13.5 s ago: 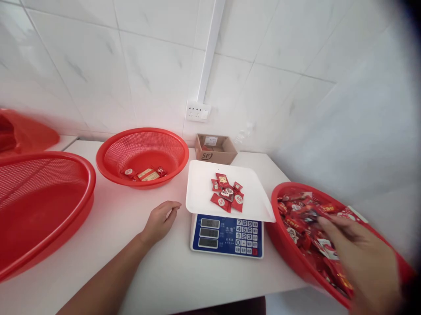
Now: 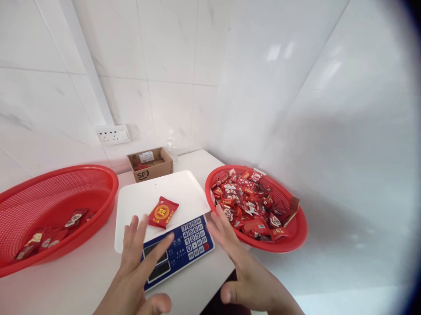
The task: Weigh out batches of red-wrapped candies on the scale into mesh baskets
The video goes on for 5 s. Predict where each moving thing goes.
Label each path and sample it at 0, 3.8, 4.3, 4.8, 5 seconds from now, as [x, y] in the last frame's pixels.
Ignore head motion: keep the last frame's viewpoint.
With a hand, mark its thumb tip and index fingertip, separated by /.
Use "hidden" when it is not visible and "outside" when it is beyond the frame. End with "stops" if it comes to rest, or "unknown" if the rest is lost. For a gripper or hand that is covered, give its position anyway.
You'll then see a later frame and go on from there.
right hand: [219, 295]/[207, 225] [172, 251]/[140, 282] unknown

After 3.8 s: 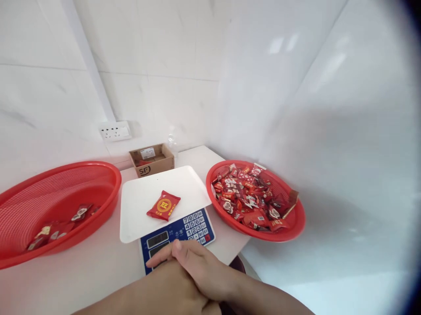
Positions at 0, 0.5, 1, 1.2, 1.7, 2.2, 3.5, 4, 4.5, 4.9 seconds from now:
small red candy with white lettering: hidden hidden hidden hidden hidden hidden [256, 171] [245, 174] [230, 164] [177, 188]

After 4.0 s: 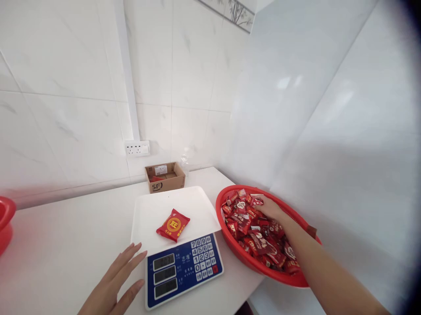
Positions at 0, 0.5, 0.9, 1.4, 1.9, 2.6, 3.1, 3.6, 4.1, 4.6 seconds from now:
small red candy with white lettering: [257, 201] [243, 189] [188, 208] stops
red and cream candy packet: hidden hidden hidden hidden hidden [221, 202] [209, 209] hidden hidden hidden
small red patterned candy: hidden hidden [204, 208] [242, 208] hidden hidden hidden hidden hidden hidden
left hand: [139, 278]/[147, 252] [145, 275]/[153, 250] [135, 282]/[145, 257] [148, 274]/[155, 250] [149, 278]/[157, 250] [146, 281]/[155, 256] [143, 280]/[152, 256] [149, 277]/[158, 253] [144, 283]/[154, 257] [142, 287]/[151, 259]
right hand: [252, 204]/[251, 198] [236, 197]/[231, 187] [203, 210]/[195, 205] [239, 207]/[233, 202] [245, 230]/[231, 216] [223, 193]/[222, 193] [212, 200]/[211, 201] [245, 199]/[246, 201] [234, 212]/[230, 205] [230, 209]/[230, 207]

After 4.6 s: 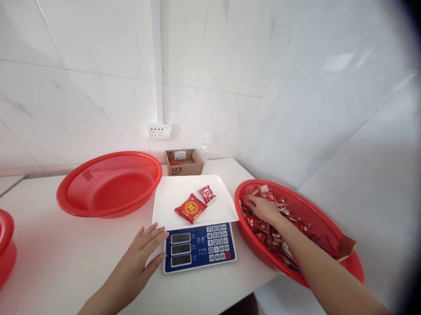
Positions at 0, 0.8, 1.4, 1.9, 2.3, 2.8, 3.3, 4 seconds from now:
small red candy with white lettering: [207, 194] [207, 194] [207, 194] [209, 191] [222, 193] [219, 187] [261, 173] hidden
dark red candy with white characters: hidden [228, 196] [217, 210] stops
dark red candy with white characters: hidden hidden [208, 195] [218, 195] [211, 199] stops
left hand: [162, 254]/[170, 233] [160, 255]/[168, 235] [162, 254]/[170, 236] [162, 253]/[171, 233] [165, 252]/[174, 231] [174, 242]/[179, 226] [194, 235]/[193, 219] [190, 246]/[198, 233]
right hand: [248, 201]/[248, 200] [223, 184]/[220, 182] [216, 189]/[213, 184] [221, 198]/[213, 193] [230, 199]/[220, 187] [225, 193]/[222, 181] [263, 178]/[266, 170] [246, 211]/[243, 211]

